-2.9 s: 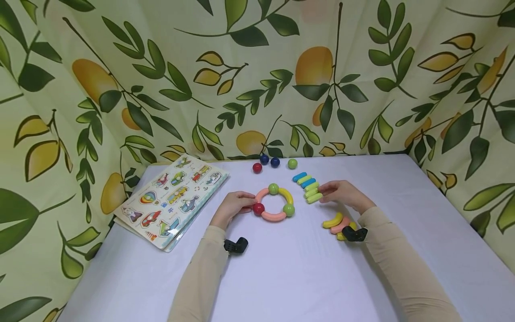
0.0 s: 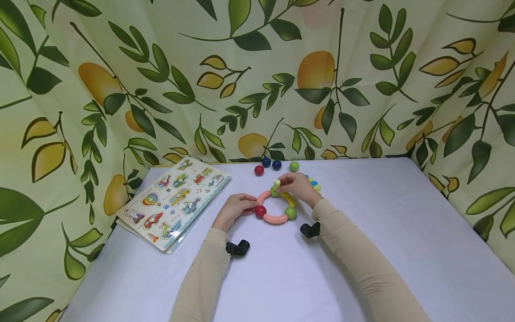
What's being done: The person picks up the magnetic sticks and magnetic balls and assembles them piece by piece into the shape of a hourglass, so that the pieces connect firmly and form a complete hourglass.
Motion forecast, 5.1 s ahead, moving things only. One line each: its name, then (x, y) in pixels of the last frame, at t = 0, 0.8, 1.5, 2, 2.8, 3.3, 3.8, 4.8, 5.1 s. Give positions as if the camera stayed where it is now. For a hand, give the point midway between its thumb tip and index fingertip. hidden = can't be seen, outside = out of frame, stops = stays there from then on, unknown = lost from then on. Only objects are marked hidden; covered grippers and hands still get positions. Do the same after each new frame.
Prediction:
light green magnetic stick: hidden hidden (312, 196) (312, 198) (306, 190) (272, 201) (266, 204) (270, 206) (271, 207)
right hand: (279, 187) (292, 201) (315, 190) (316, 197) (309, 193) (275, 201) (269, 203) (296, 202) (313, 203)

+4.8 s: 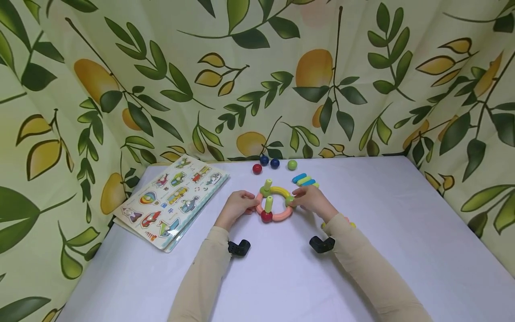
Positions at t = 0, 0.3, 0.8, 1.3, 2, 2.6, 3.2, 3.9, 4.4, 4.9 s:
light green magnetic stick: (267, 185) (267, 185) (267, 185) (268, 186) (268, 186) (268, 185) (268, 185) (267, 188) (266, 192) (265, 196)
light green magnetic stick: (269, 204) (269, 205) (270, 205) (269, 205) (270, 205) (269, 205) (269, 205) (273, 207) (278, 210) (281, 211)
light green magnetic stick: (310, 188) (310, 188) (310, 188) (311, 188) (308, 192) (301, 189) (289, 191) (288, 190) stops
left hand: (260, 202) (261, 203) (261, 203) (261, 203) (261, 203) (260, 203) (261, 203) (262, 199) (268, 195) (269, 199)
right hand: (295, 200) (311, 201) (325, 196) (317, 190) (314, 195) (304, 192) (291, 192) (291, 190) stops

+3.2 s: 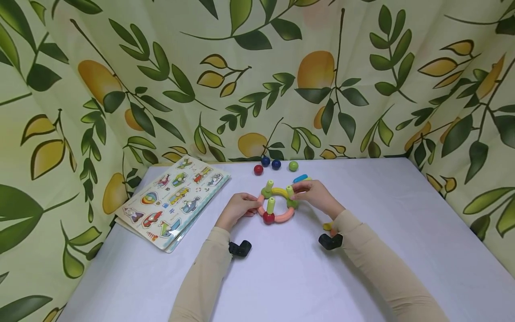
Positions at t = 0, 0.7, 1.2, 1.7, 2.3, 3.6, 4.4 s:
light green magnetic stick: (269, 186) (268, 189) (267, 193) (266, 197) (266, 198) (271, 203) (273, 204)
light green magnetic stick: (270, 206) (275, 208) (279, 211) (282, 212) stops
light green magnetic stick: (291, 192) (289, 191) (288, 190) (285, 190) (284, 190) (281, 195) (282, 199)
left hand: (262, 204) (263, 199) (269, 196) (270, 200) (273, 199) (277, 200) (279, 206)
right hand: (292, 193) (292, 191) (291, 191) (288, 191) (286, 212) (285, 201) (285, 205)

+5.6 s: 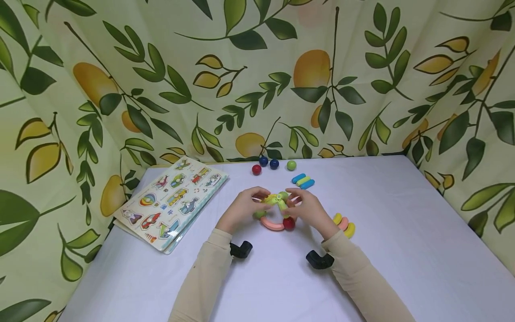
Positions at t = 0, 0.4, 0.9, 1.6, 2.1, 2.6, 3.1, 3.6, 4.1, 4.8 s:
red magnetic ball: (257, 169) (257, 169) (257, 169) (261, 172) (266, 179) (276, 187) (278, 194) stops
left hand: (273, 202) (259, 202) (254, 167) (264, 172) (268, 178) (277, 187) (279, 196) (268, 210) (266, 204) (265, 204)
right hand: (286, 202) (291, 214) (292, 211) (293, 211) (292, 211) (292, 210) (293, 211) (293, 211) (293, 209) (312, 187)

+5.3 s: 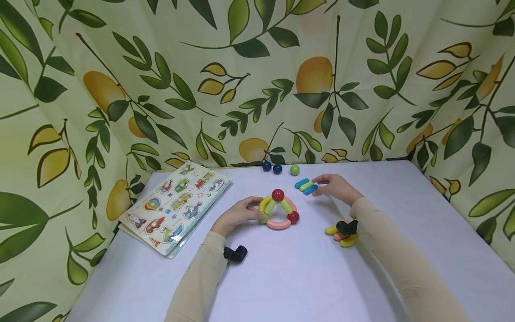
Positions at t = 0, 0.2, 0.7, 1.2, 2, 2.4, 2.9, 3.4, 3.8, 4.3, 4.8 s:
blue magnetic stick: (311, 190) (310, 190) (308, 193) (300, 193) (273, 178) stops
right hand: (315, 189) (315, 189) (314, 194) (306, 196) (276, 182) (275, 184) (291, 173) (308, 178) (310, 181) (308, 189) (306, 196)

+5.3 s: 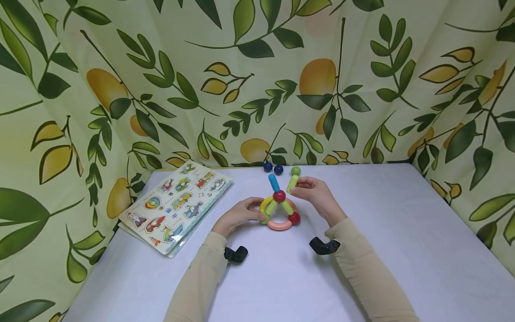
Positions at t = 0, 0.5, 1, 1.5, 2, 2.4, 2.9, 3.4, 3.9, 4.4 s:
light green magnetic stick: (270, 207) (271, 208) (271, 207) (272, 208) (272, 208) (274, 210) (277, 213) (281, 216) stops
blue magnetic stick: (274, 182) (274, 182) (274, 182) (275, 182) (273, 184) (273, 185) (271, 189) (272, 193) stops
light green magnetic stick: (292, 183) (288, 183) (286, 183) (287, 183) (286, 183) (284, 183) (280, 183) (279, 185) stops
right hand: (295, 185) (291, 184) (290, 186) (295, 210) (297, 209) (296, 208) (296, 206) (306, 187) (307, 192) (303, 187)

